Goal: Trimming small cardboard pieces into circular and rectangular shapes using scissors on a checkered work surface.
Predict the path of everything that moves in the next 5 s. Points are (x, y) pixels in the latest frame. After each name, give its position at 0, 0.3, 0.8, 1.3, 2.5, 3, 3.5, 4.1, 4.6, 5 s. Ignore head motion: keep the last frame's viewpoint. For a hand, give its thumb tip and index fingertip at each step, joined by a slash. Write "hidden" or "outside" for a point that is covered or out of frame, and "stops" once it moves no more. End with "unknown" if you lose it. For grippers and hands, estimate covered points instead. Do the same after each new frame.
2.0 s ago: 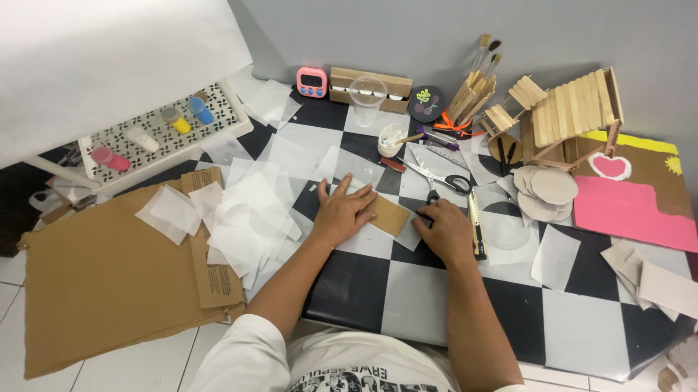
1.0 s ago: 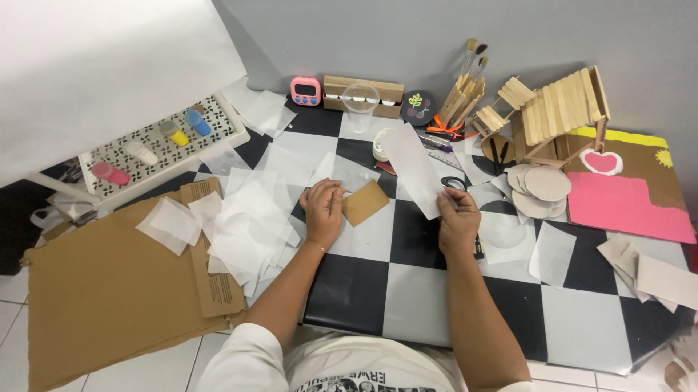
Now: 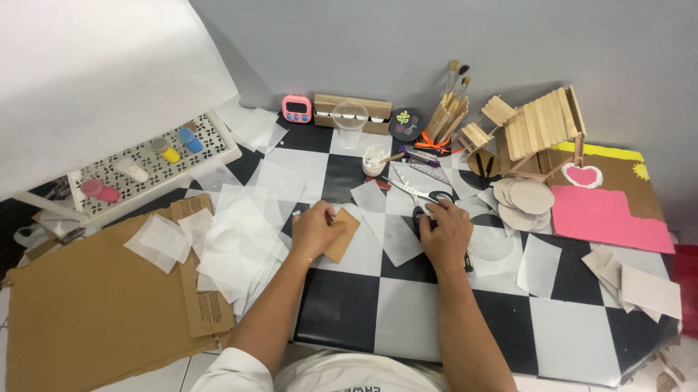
small brown cardboard rectangle: (341, 235) (329, 191) (343, 183) (355, 192) (357, 196) (337, 158) (340, 161) (338, 160) (345, 163) (344, 164)
black-handled scissors: (419, 199) (414, 197) (422, 187) (400, 195) (375, 179) (358, 204) (354, 195) (353, 193) (356, 191) (358, 189)
left hand: (346, 225)/(333, 217) (316, 178)/(316, 178) (326, 172)/(330, 167) (346, 176)/(340, 174) (362, 214)/(355, 202) (347, 171)/(340, 166) (351, 173)/(345, 167) (349, 173)/(343, 168) (355, 179)/(351, 172) (356, 178)/(352, 170)
right hand: (424, 216)/(428, 205) (420, 218)/(424, 201) (435, 212)/(445, 201) (391, 219)/(410, 200) (365, 191)/(377, 173) (359, 222)/(364, 210) (355, 227)/(360, 215) (352, 230)/(358, 219) (355, 229)/(363, 219) (357, 229)/(363, 217)

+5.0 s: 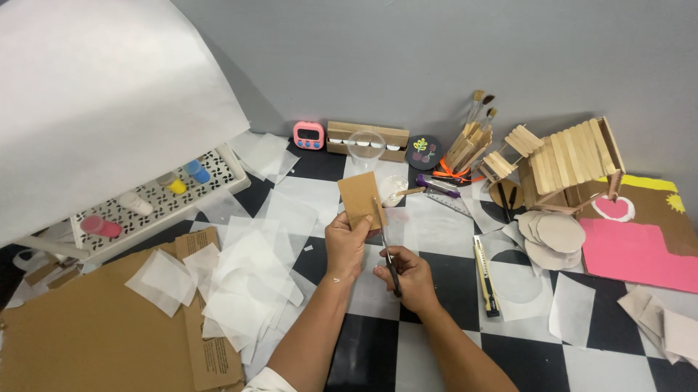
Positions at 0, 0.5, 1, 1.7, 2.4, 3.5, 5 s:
small brown cardboard rectangle: (362, 201) (371, 206) (373, 209) (385, 212) (388, 215) (413, 214) (408, 248)
black-handled scissors: (385, 246) (392, 246) (394, 247) (403, 245) (405, 246) (428, 242) (445, 230)
left hand: (375, 218)/(370, 209) (384, 222)/(379, 214) (386, 226)/(383, 217) (397, 231)/(394, 222) (398, 235)/(396, 227) (405, 232)/(408, 235) (387, 232)/(397, 226)
right hand: (375, 270)/(381, 256) (379, 268)/(385, 255) (381, 265)/(387, 254) (388, 261)/(393, 254) (389, 259)/(395, 253) (406, 248)/(411, 249) (442, 232)/(446, 234)

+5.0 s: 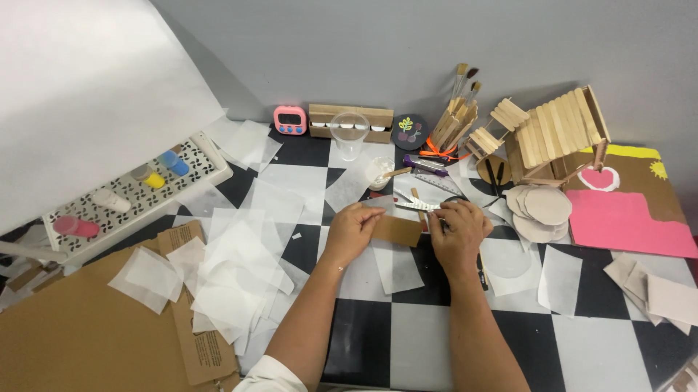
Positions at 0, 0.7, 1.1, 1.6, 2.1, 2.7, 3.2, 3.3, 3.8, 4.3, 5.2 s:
small brown cardboard rectangle: (396, 230) (395, 228) (392, 231) (386, 227) (388, 227) (392, 230) (388, 228) (388, 228) (383, 236) (382, 245) (388, 249)
long translucent paper sheet: (396, 256) (396, 256) (395, 255) (393, 255) (395, 256) (399, 253) (397, 253) (396, 252) (395, 261) (395, 270) (400, 269)
left hand: (374, 215)/(384, 208) (388, 253)/(373, 194) (387, 261)/(374, 197) (386, 257)/(373, 200) (388, 244)/(374, 202) (386, 239)/(377, 210) (392, 247)/(377, 208) (391, 247)/(376, 205) (389, 260)/(372, 209) (381, 263)/(367, 226) (390, 270)/(372, 231)
right hand: (430, 212)/(434, 213) (388, 243)/(403, 222) (393, 242)/(399, 224) (385, 242)/(394, 231) (392, 237)/(397, 231) (410, 230)/(409, 222) (402, 241)/(407, 227) (399, 243)/(402, 228) (390, 253)/(394, 237) (385, 255)/(390, 238) (408, 241)/(410, 225)

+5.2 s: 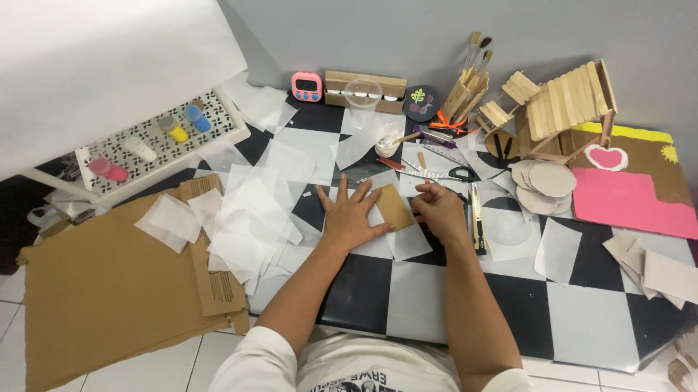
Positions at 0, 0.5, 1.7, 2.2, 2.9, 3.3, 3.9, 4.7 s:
long translucent paper sheet: (404, 226) (403, 230) (395, 242) (399, 224) (391, 212) (391, 215) (394, 217) (383, 199)
left hand: (394, 226)/(380, 191) (394, 226)/(380, 191) (391, 228)/(404, 182) (393, 225)/(392, 193) (395, 217)/(388, 189) (393, 214)/(384, 186) (392, 212)/(379, 181) (374, 191)/(373, 179)
right hand: (414, 203)/(417, 189) (410, 214)/(403, 196) (390, 226)/(395, 199) (405, 212)/(401, 204) (405, 209)/(402, 198) (404, 208)/(401, 197) (408, 212)/(400, 205) (392, 224)/(396, 219)

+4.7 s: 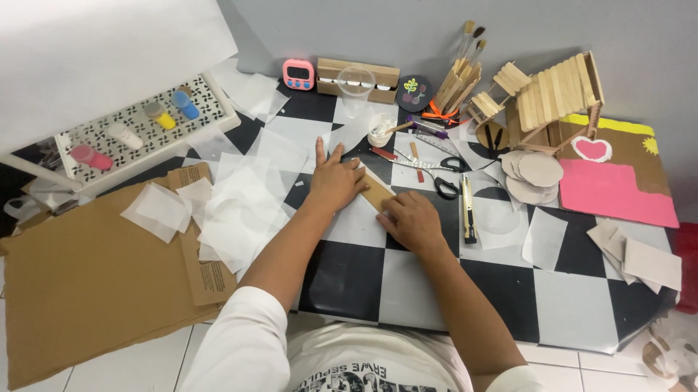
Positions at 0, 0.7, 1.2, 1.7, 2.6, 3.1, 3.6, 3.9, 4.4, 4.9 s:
small brown cardboard rectangle: (376, 193) (406, 174) (399, 200) (360, 159) (360, 165) (354, 158) stops
black-handled scissors: (433, 170) (433, 170) (433, 170) (434, 169) (432, 168) (396, 195) (391, 197) stops
long translucent paper sheet: (377, 183) (377, 209) stops
left hand: (366, 181)/(365, 168) (355, 176)/(355, 171) (390, 191)/(391, 181) (359, 170)/(358, 165) (357, 165)/(343, 149) (348, 153)/(344, 145) (351, 152)/(346, 141) (354, 152)/(344, 139) (364, 157)/(353, 141) (371, 161)/(357, 135)
right hand: (383, 213)/(388, 208) (426, 185)/(423, 178) (415, 193)/(408, 186) (440, 188)/(440, 169) (439, 191)/(447, 175) (395, 221)/(395, 197) (387, 223)/(386, 199) stops

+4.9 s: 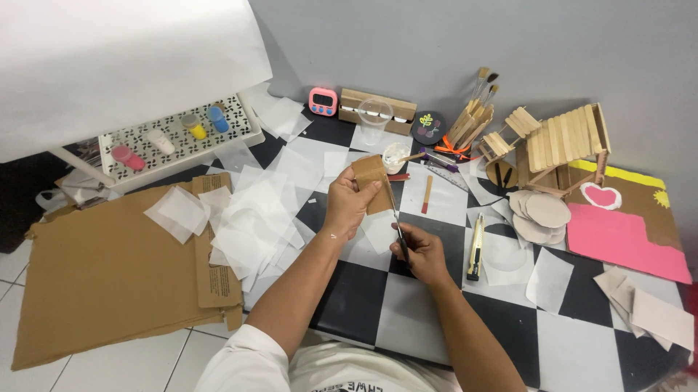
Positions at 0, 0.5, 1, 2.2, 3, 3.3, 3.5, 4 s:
small brown cardboard rectangle: (372, 184) (378, 188) (382, 193) (387, 197) (390, 201) (391, 201) (388, 197) (369, 213)
black-handled scissors: (398, 223) (399, 224) (400, 223) (403, 225) (407, 221) (406, 226) (427, 207) (443, 214)
left hand: (383, 186)/(372, 162) (389, 190)/(374, 159) (384, 167)/(381, 163) (390, 174)/(389, 171) (395, 178)/(393, 175) (394, 177)/(392, 175) (376, 172)/(381, 173) (355, 189)/(353, 176)
right hand: (390, 245)/(394, 226) (390, 243)/(395, 225) (390, 243)/(394, 225) (391, 242)/(398, 224) (393, 239)/(403, 219) (391, 236)/(401, 217) (418, 226)/(429, 203) (447, 232)/(449, 216)

